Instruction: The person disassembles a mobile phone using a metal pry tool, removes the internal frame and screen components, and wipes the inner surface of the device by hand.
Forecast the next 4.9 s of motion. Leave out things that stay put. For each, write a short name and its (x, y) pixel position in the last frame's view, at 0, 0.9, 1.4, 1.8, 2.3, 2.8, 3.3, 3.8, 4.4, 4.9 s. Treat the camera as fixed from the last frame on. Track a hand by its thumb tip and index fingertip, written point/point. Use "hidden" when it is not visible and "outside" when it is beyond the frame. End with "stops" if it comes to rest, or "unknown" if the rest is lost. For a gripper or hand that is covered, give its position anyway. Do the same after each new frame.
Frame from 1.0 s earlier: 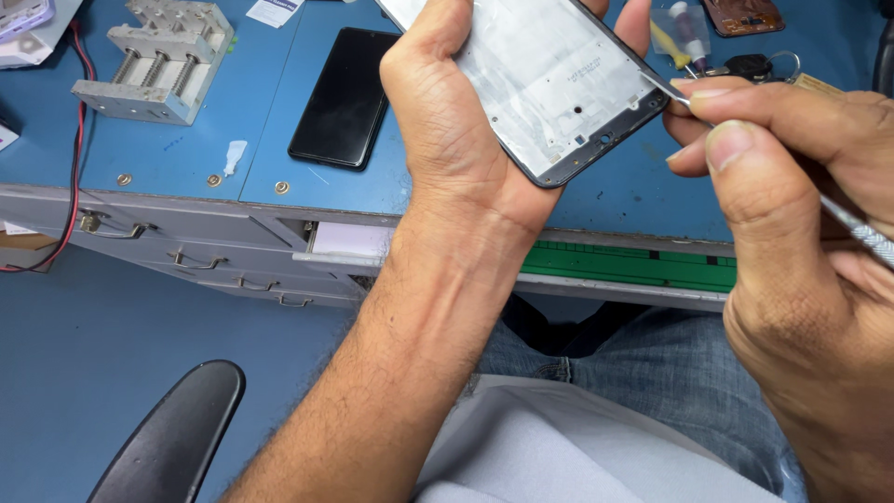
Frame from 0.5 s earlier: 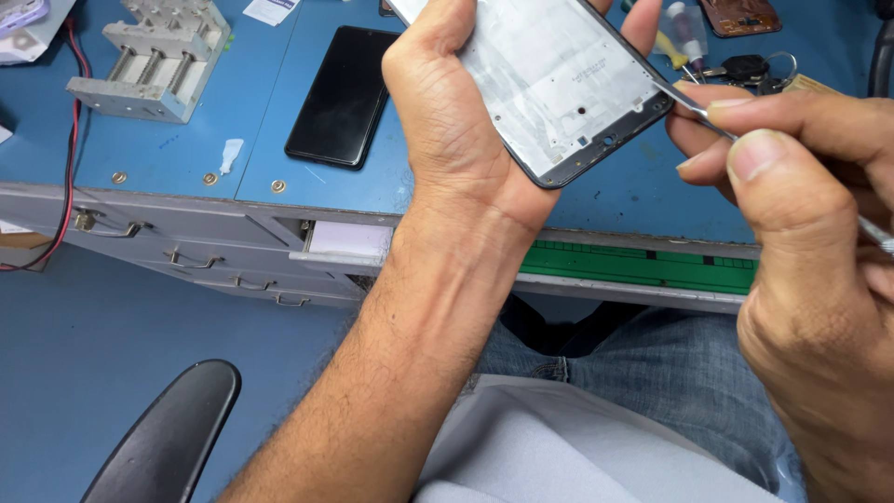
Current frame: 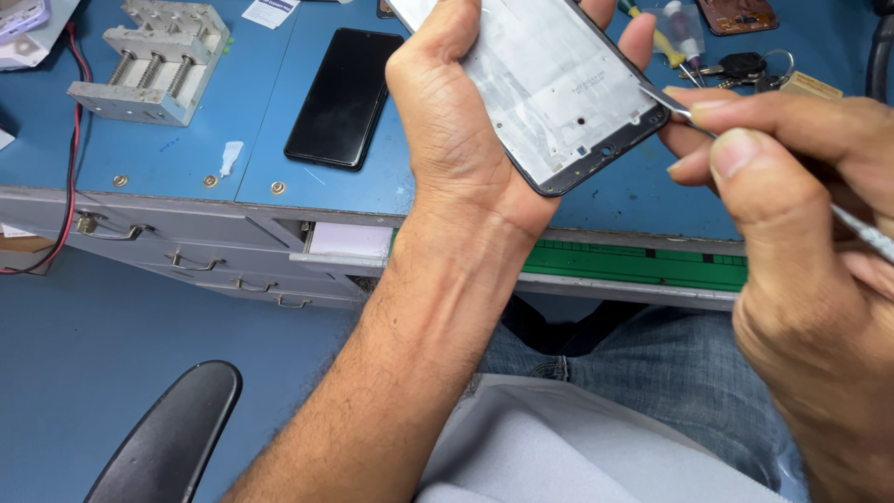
phone frame with silver inner plate: (531, 67) (541, 74) (527, 82) (526, 83) (528, 80) (555, 82) (554, 89) (555, 88) (563, 89) (566, 94)
metal pry tool: (830, 207) (847, 231) (807, 223) (806, 218) (867, 57) (848, 122) (799, 47) (829, 125) (823, 52) (797, 42)
left hand: outside outside outside outside outside outside outside (414, 1)/outside (389, 14)/outside (420, 6)/outside
right hand: (740, 133)/(713, 127) (764, 153)/(728, 137) (717, 150)/(689, 131) (721, 142)/(689, 127) (787, 113)/(744, 96) (695, 125)/(669, 117) (646, 94)/(642, 132) (669, 131)/(648, 114) (697, 30)/(657, 114) (647, 105)/(645, 130)

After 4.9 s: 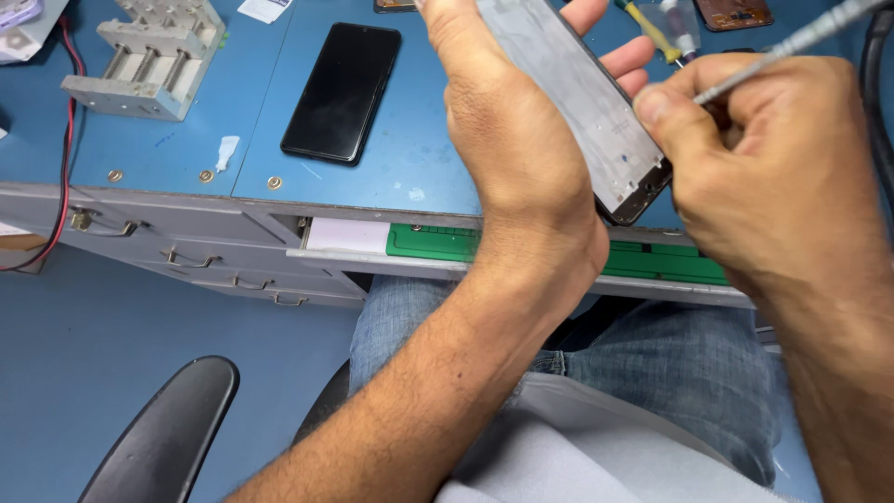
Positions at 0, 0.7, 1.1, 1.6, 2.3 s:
phone frame with silver inner plate: (570, 89) (611, 89) (574, 14) (560, 45) (550, 87)
metal pry tool: (803, 39) (819, 157) (751, 221) (720, 207) (853, 149)
left hand: outside outside/(605, 1) outside outside outside
right hand: (651, 102)/(648, 127) (653, 125)/(644, 126) (631, 136)/(640, 133) (620, 152)/(636, 146) (674, 105)/(659, 128)

